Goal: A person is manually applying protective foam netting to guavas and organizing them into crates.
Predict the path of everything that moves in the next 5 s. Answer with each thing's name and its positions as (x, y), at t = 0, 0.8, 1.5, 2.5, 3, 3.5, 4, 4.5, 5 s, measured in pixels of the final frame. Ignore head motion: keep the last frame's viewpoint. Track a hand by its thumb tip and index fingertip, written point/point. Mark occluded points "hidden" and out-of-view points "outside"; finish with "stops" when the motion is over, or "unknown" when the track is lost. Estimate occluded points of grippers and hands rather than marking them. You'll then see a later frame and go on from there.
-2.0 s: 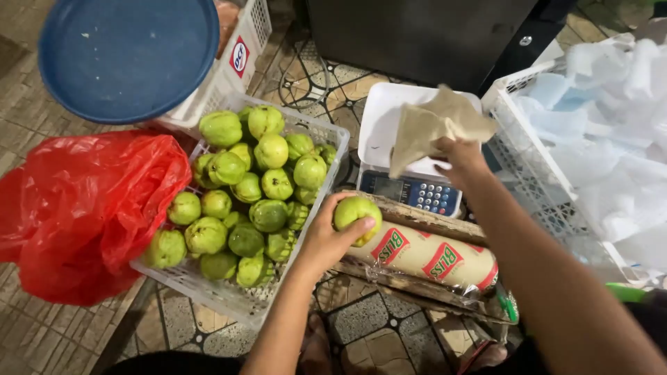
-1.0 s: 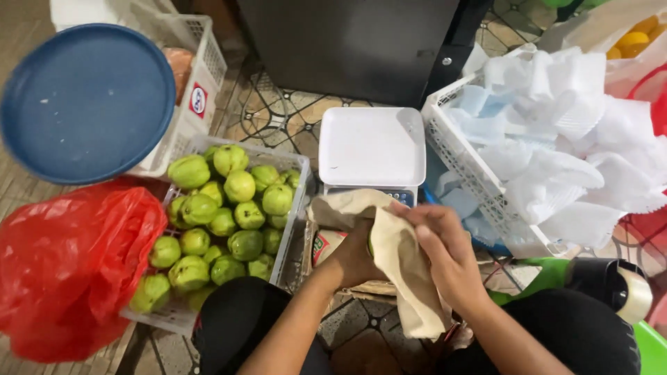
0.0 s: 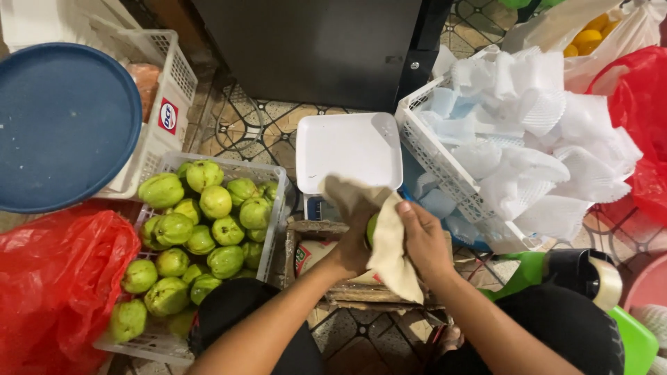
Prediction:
green guava: (375, 229) (369, 224) (396, 241) (378, 226) (390, 239) (374, 241) (406, 235) (393, 248) (377, 222)
beige cloth: (384, 231) (377, 213) (414, 201) (387, 213) (391, 207) (377, 208) (405, 193) (391, 202) (405, 191)
left hand: (396, 228)/(402, 214) (395, 260)/(382, 215) (402, 263)/(392, 206) (397, 253)/(385, 212) (414, 277)/(387, 223) (395, 263)/(382, 219) (396, 266)/(387, 199) (405, 279)/(396, 224) (374, 228)/(379, 214)
right hand: (402, 210)/(388, 209) (375, 227)/(379, 201) (421, 201)/(405, 203) (403, 213)/(402, 197) (406, 200)/(391, 211) (384, 221)/(374, 214) (418, 199)/(410, 206) (411, 210)/(404, 218) (421, 202)/(405, 204)

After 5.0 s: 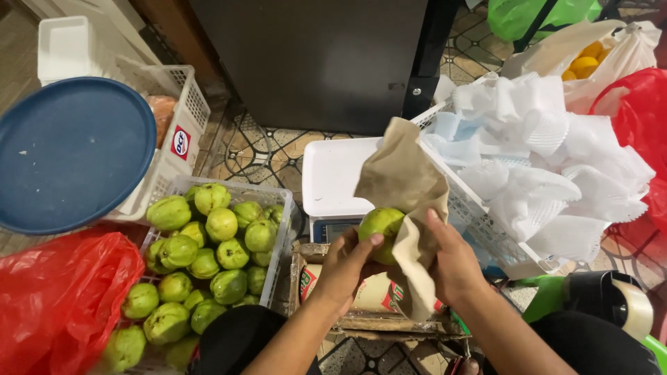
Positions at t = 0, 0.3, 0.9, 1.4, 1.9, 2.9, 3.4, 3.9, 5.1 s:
green guava: (384, 234) (383, 235) (355, 214) (354, 220) (352, 216) (368, 243) (383, 252) (387, 248) (400, 250)
beige cloth: (411, 203) (407, 201) (419, 198) (405, 209) (399, 212) (369, 236) (382, 225) (382, 217) (409, 230)
left hand: (380, 237)/(386, 227) (383, 239)/(376, 231) (351, 221)/(354, 207) (367, 231)/(353, 212) (366, 225)/(345, 208) (357, 220)/(382, 238) (407, 278)/(387, 236) (404, 279)/(384, 228) (402, 268)/(392, 229)
right hand: (427, 213)/(411, 217) (422, 216)/(403, 217) (444, 213)/(426, 206) (428, 223)/(411, 228) (417, 229)/(400, 239) (383, 235)/(368, 214) (401, 215)/(386, 219) (404, 211)/(390, 209) (412, 201)/(401, 202)

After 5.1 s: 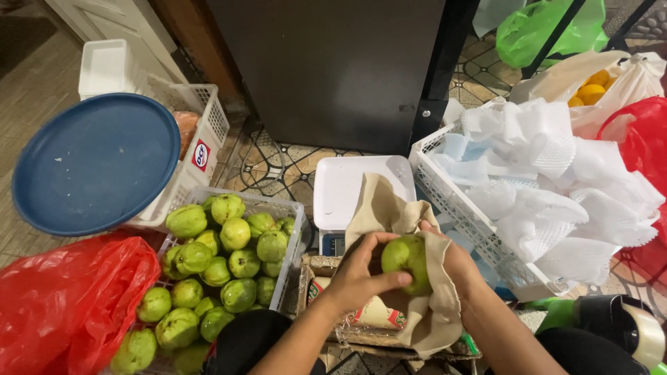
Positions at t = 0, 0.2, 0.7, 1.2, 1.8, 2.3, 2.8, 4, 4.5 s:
green guava: (407, 264) (404, 257) (392, 256) (399, 248) (399, 255) (392, 262) (395, 255) (302, 207) (319, 214)
beige cloth: (417, 245) (420, 240) (401, 230) (445, 233) (418, 230) (413, 267) (412, 275) (362, 190) (367, 189)
left hand: (409, 280)/(400, 244) (397, 263)/(397, 226) (413, 276)/(404, 248) (400, 268)/(388, 228) (410, 272)/(400, 227) (411, 295)/(393, 240) (407, 289)/(391, 222) (313, 224)/(281, 191) (330, 230)/(299, 197)
right hand: (420, 217)/(410, 218) (424, 219)/(415, 214) (416, 228)/(401, 226) (414, 265)/(415, 245) (434, 217)/(415, 227) (405, 231)/(400, 230) (397, 212)/(394, 212) (395, 183)/(396, 185) (489, 184)/(502, 162)

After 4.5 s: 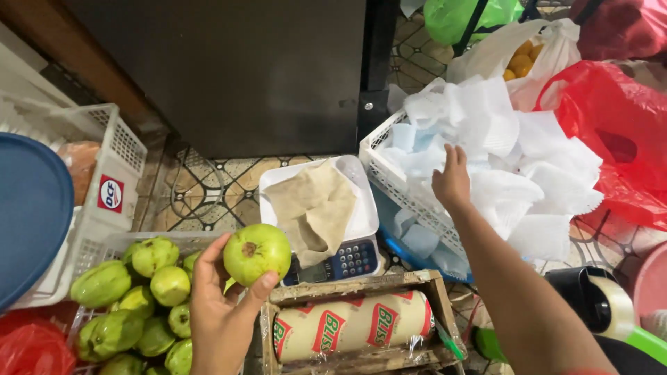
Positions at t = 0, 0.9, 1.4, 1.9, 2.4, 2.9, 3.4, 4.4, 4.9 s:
green guava: (256, 255) (255, 260) (260, 259) (306, 265) (291, 264) (284, 267) (278, 271) (324, 317) (332, 299)
white foam net sleeve: hidden (485, 134) (466, 123) (402, 164) (445, 173) stops
white foam net sleeve: (450, 260) (450, 260) (450, 260) (450, 260) (450, 260) (440, 256) (415, 250) (391, 275) (386, 273)
left hand: (271, 275)/(229, 237) (269, 282)/(227, 241) (273, 280)/(234, 239) (277, 265)/(327, 248) (253, 260)/(320, 258) (248, 263)/(311, 260) (241, 269)/(300, 257) (341, 293)/(346, 294) (339, 279)/(346, 268)
right hand: (438, 171)/(447, 146) (456, 157)/(459, 153) (483, 123)/(489, 130) (439, 176)/(443, 129) (488, 165)/(515, 131) (457, 279)/(456, 273) (434, 243)/(430, 229) (436, 218)/(427, 208) (417, 231)/(417, 241)

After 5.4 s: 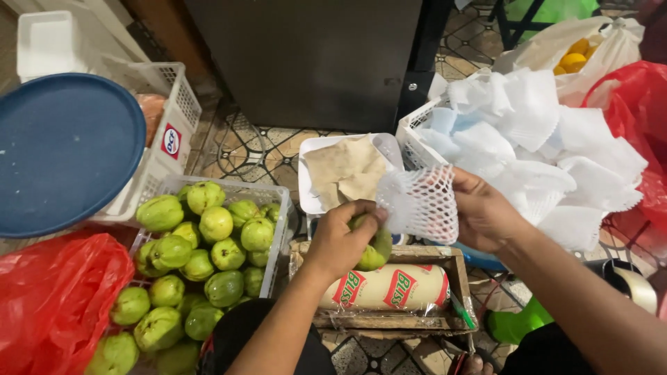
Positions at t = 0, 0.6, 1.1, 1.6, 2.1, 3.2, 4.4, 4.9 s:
green guava: (371, 244) (354, 240) (344, 206) (375, 192) (391, 202) (420, 206) (413, 218) (402, 230)
white foam net sleeve: (419, 204) (410, 210) (390, 240) (386, 213) (377, 219) (309, 208) (349, 201) (352, 194)
left hand: (381, 220)/(387, 217) (363, 211)/(365, 216) (334, 213)/(334, 178) (387, 231)/(368, 201) (358, 220)/(359, 228) (314, 203)/(310, 192) (377, 232)/(349, 206) (373, 211)/(352, 203)
right hand: (438, 196)/(421, 175) (411, 204)/(398, 172) (407, 249)/(372, 201) (377, 240)/(348, 204) (403, 218)/(374, 200) (434, 197)/(392, 181) (440, 189)/(381, 185) (427, 215)/(379, 202)

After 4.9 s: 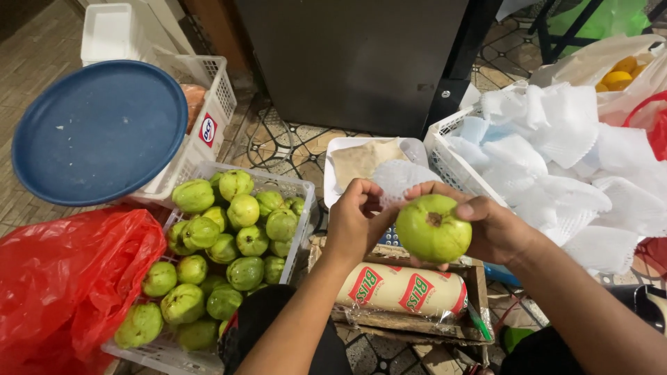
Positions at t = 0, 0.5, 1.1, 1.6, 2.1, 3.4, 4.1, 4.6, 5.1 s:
green guava: (434, 228) (414, 216) (402, 211) (420, 195) (410, 206) (405, 203) (422, 188) (397, 198) (371, 187)
white foam net sleeve: (401, 181) (373, 182) (383, 187) (432, 206) (409, 209) (405, 201) (425, 196) (401, 205) (381, 191)
left hand: (404, 209)/(382, 200) (377, 197)/(376, 192) (415, 219)/(417, 205) (386, 232)/(405, 238) (354, 191)/(363, 195) (405, 201)/(361, 173) (419, 243)/(426, 233) (371, 182)/(400, 188) (370, 178)/(369, 177)
right hand: (462, 215)/(412, 200) (436, 223)/(402, 190) (442, 183)/(396, 178) (455, 204)/(430, 184) (438, 205)/(404, 179) (393, 247)/(407, 192) (420, 220)/(444, 166) (410, 220)/(414, 175) (417, 210)/(417, 195)

